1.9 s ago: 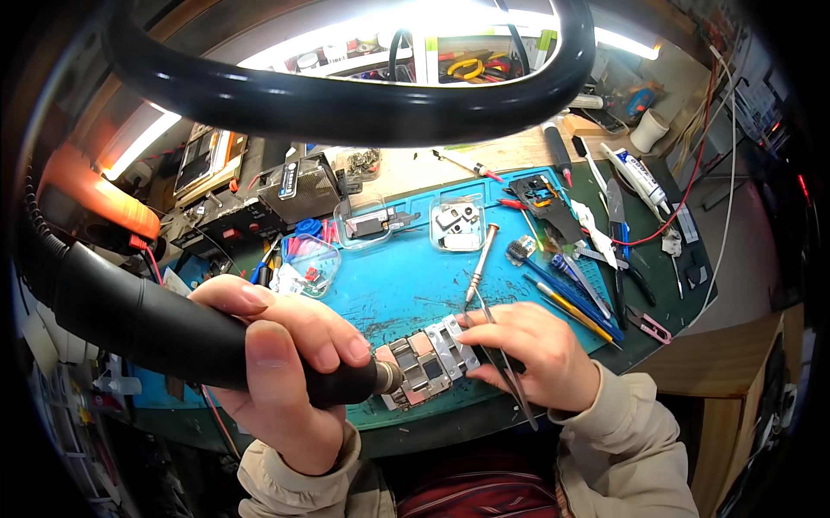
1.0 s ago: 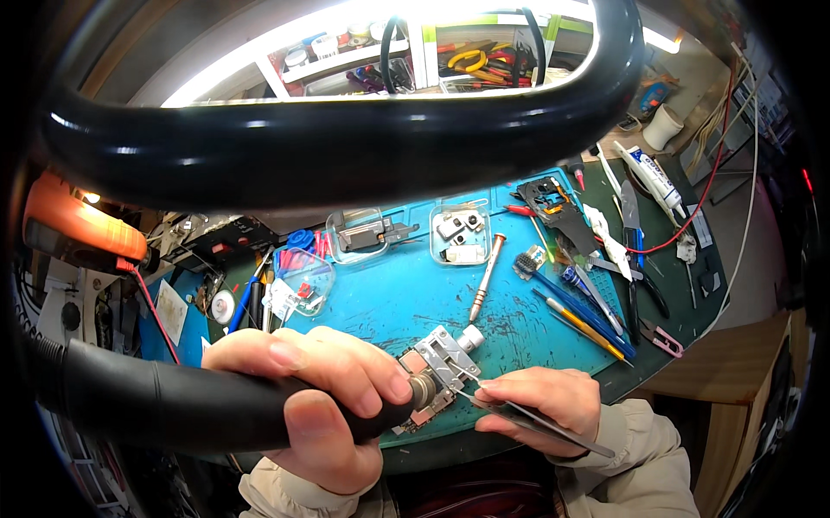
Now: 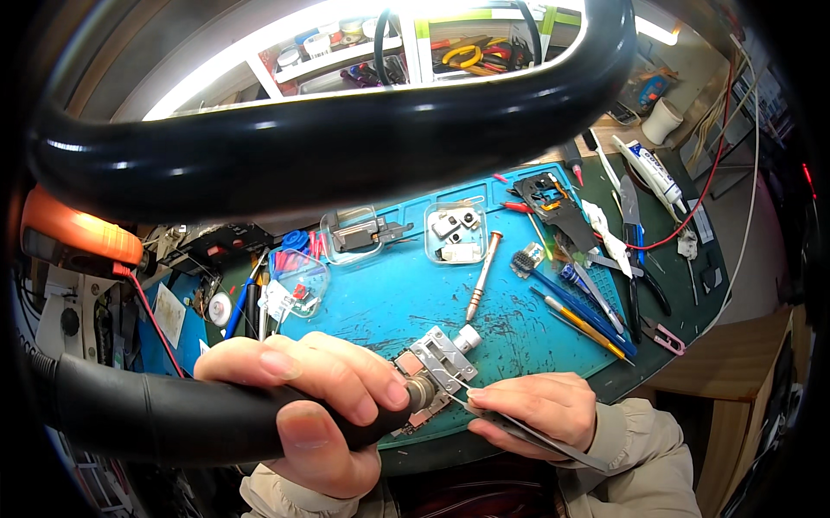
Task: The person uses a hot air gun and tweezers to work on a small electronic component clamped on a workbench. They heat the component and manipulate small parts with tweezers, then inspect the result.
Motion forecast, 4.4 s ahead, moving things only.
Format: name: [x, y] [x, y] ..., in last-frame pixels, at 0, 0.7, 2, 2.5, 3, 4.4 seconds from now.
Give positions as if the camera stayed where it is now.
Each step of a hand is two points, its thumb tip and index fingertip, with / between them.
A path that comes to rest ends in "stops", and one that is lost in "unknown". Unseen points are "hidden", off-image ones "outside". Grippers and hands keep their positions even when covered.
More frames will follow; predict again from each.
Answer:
black hot air gun: [227, 421] [225, 417] [222, 414] [217, 411] hidden [212, 411]
left hand: [276, 425]/[265, 345] [274, 418]/[257, 341] [263, 416]/[252, 335] [263, 409]/[264, 341] unknown

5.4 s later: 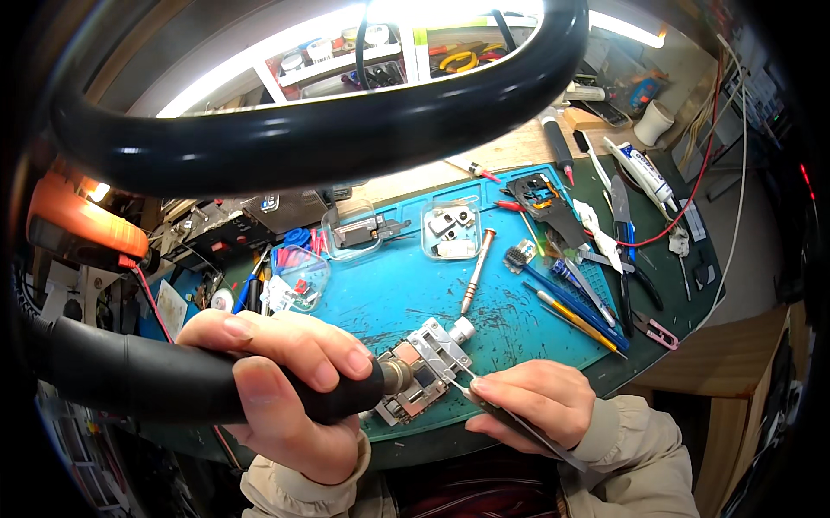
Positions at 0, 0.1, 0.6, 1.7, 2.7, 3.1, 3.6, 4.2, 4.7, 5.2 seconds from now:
black hot air gun: [207, 383] [206, 385] [206, 388] [207, 389] [140, 398] [137, 393] [111, 390] [106, 404] [111, 401] [119, 398]
metal tweezers: [519, 422] [515, 415] [518, 414] [511, 414] [491, 336] [504, 402] [438, 310] [419, 330] [429, 331] [474, 329]
left hand: [233, 370]/[237, 313] [234, 372]/[238, 314] [228, 376]/[236, 321] [227, 372]/[234, 313] [156, 386]/[159, 343] [162, 378]/[168, 335] [142, 379]/[142, 344] [152, 400]/[133, 363] [162, 397]/[134, 365] [163, 382]/[147, 351]
right hand: [473, 424]/[475, 385] [475, 420]/[476, 382] [479, 411]/[472, 381] [469, 405]/[461, 374] [474, 373]/[459, 338] [453, 417]/[482, 385] [434, 320]/[390, 319] [407, 344]/[382, 340] [441, 334]/[410, 344] [481, 344]/[442, 329]

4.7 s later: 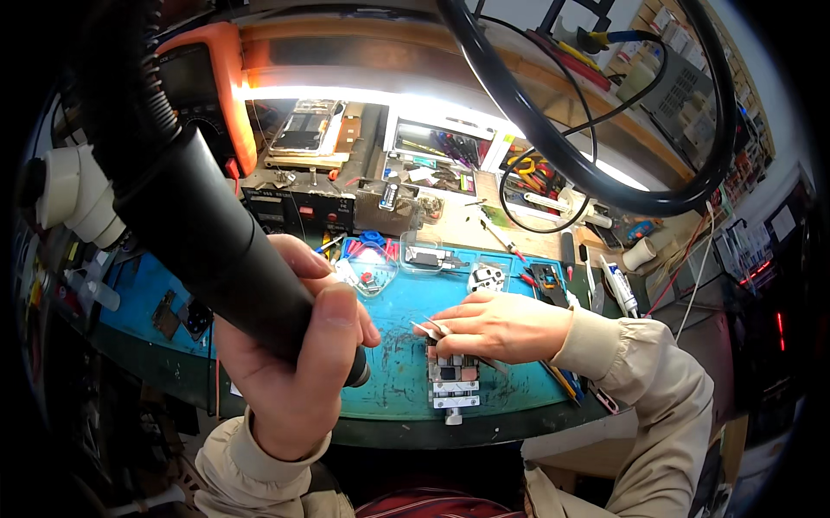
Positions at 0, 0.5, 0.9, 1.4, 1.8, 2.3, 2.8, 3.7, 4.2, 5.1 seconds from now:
black hot air gun: [233, 269] [252, 272] [293, 263] [360, 249] [366, 263] [374, 267] [414, 285] [425, 286] stops
metal tweezers: [456, 344] [489, 352] [493, 384] [554, 404] [526, 395] [525, 403] [509, 431] [501, 431] [496, 436] [491, 436]
metal clamp fixture with circuit board: [453, 373] [453, 372] [445, 388] stops
left hand: [342, 290]/[310, 252] [350, 278]/[322, 249] [384, 274]/[360, 252] [425, 267]/[412, 249] [441, 287]/[426, 260] [442, 294]/[420, 266] [469, 303]/[443, 272] [464, 302]/[443, 276] unknown
right hand: [465, 349]/[438, 350] [488, 366]/[469, 345] [478, 401]/[481, 369] [525, 423]/[512, 374] [489, 415]/[484, 371] [487, 408]/[494, 376] [469, 417]/[483, 399] [465, 414]/[474, 395] [462, 417]/[468, 396] [459, 416]/[468, 396]

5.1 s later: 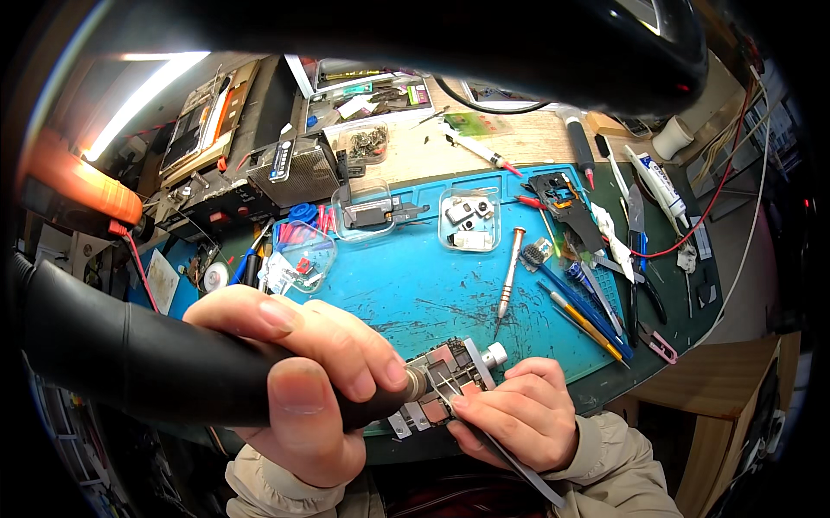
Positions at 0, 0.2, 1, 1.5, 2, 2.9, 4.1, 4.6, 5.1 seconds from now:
black hot air gun: [192, 369] [193, 367] [189, 368] hidden hidden [179, 368] [182, 361] [182, 363] [170, 367]
metal tweezers: [498, 447] [497, 446] [493, 443] [497, 443] [499, 442] [501, 438] [537, 380] [538, 367] [531, 362]
left hand: [273, 375]/[274, 299] [270, 374]/[275, 297] [253, 370]/[266, 296] unknown
right hand: [457, 419]/[458, 400] [456, 417]/[457, 399] [452, 410]/[454, 392] [460, 416]/[457, 396] [455, 410]/[456, 392] [458, 413]/[461, 391] [478, 401]/[481, 375] [479, 397]/[480, 368] [475, 397]/[473, 366]

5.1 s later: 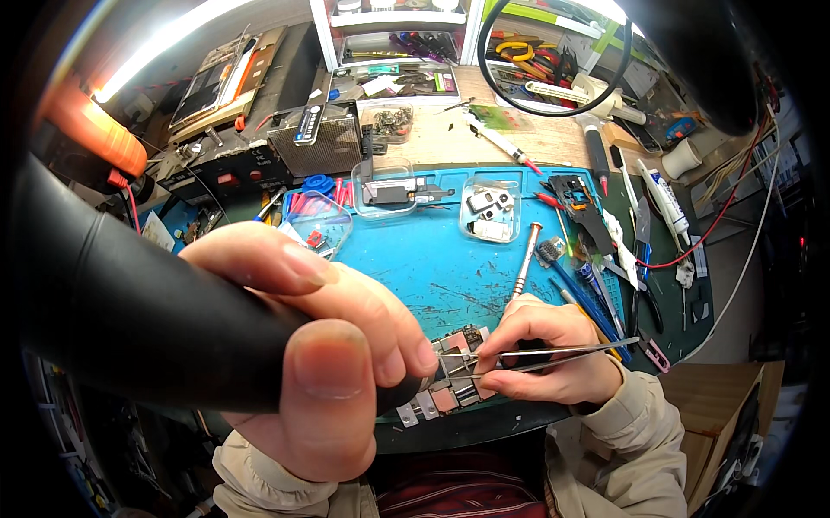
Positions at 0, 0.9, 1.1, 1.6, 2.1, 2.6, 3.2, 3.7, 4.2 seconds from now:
black hot air gun: [177, 335] [147, 343] [118, 295] [78, 340] [134, 321] [180, 321] [276, 342] [304, 347] hidden
metal tweezers: [542, 356] [551, 359] [494, 444] [391, 424] [556, 438] [499, 416] [561, 411] [559, 410] hidden
metal clamp fixture with circuit board: [446, 374] [443, 379] [444, 377] [464, 365] [511, 366] [455, 365] stops
right hand: [483, 388]/[484, 357] [500, 396]/[498, 347] [450, 442]/[434, 420] [425, 441]/[415, 440] [498, 438]/[556, 419] [453, 419]/[501, 371] [512, 412]/[512, 368] [500, 415]/[508, 382] unknown

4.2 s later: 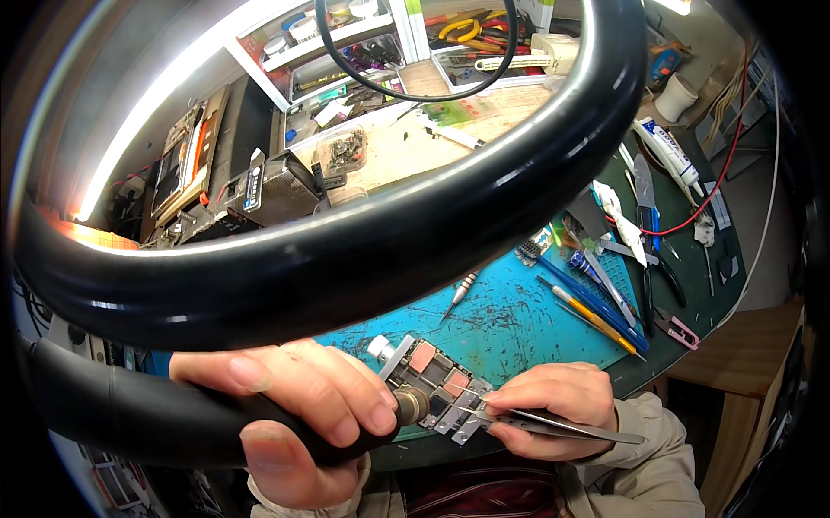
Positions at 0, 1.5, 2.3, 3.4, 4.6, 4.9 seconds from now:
black hot air gun: hidden [191, 420] [183, 423] [171, 410] [183, 405] [182, 405]
metal tweezers: hidden [542, 432] [533, 432] [529, 462] [521, 474] [522, 470]

